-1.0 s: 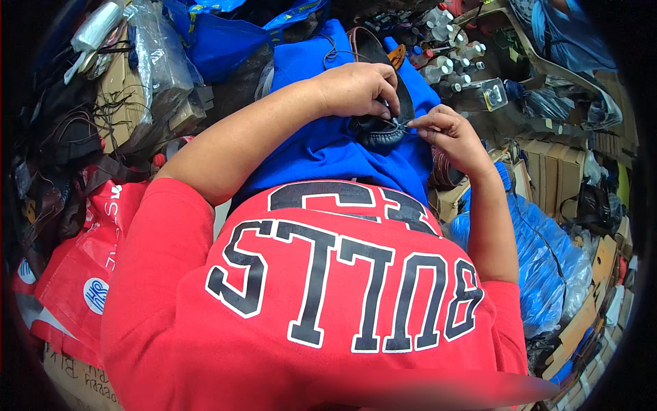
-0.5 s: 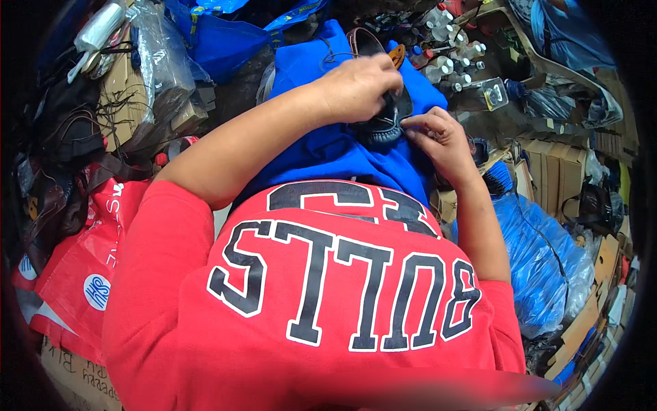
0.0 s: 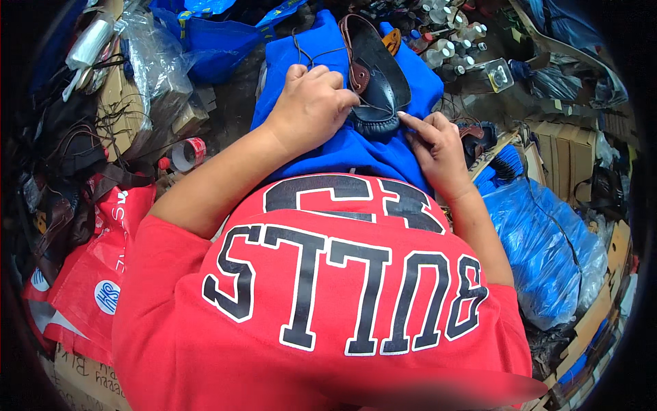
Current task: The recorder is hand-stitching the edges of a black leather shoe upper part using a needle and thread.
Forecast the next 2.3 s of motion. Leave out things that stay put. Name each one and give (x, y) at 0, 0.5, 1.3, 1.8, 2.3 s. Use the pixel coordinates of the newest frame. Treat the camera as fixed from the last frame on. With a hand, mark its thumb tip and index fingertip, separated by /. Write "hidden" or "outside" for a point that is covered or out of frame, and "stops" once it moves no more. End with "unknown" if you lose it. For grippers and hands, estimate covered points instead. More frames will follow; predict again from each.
sewing needle with dark thread: (374, 107) (392, 111) stops
left hand: (344, 104)/(354, 100) (360, 105)/(375, 105) (368, 105)/(380, 106) (368, 108)/(380, 107) (367, 111)/(376, 103)
right hand: (414, 137)/(404, 116) (419, 121)/(404, 113) (417, 123)/(402, 112) (417, 127)/(403, 112) (412, 127)/(403, 110)

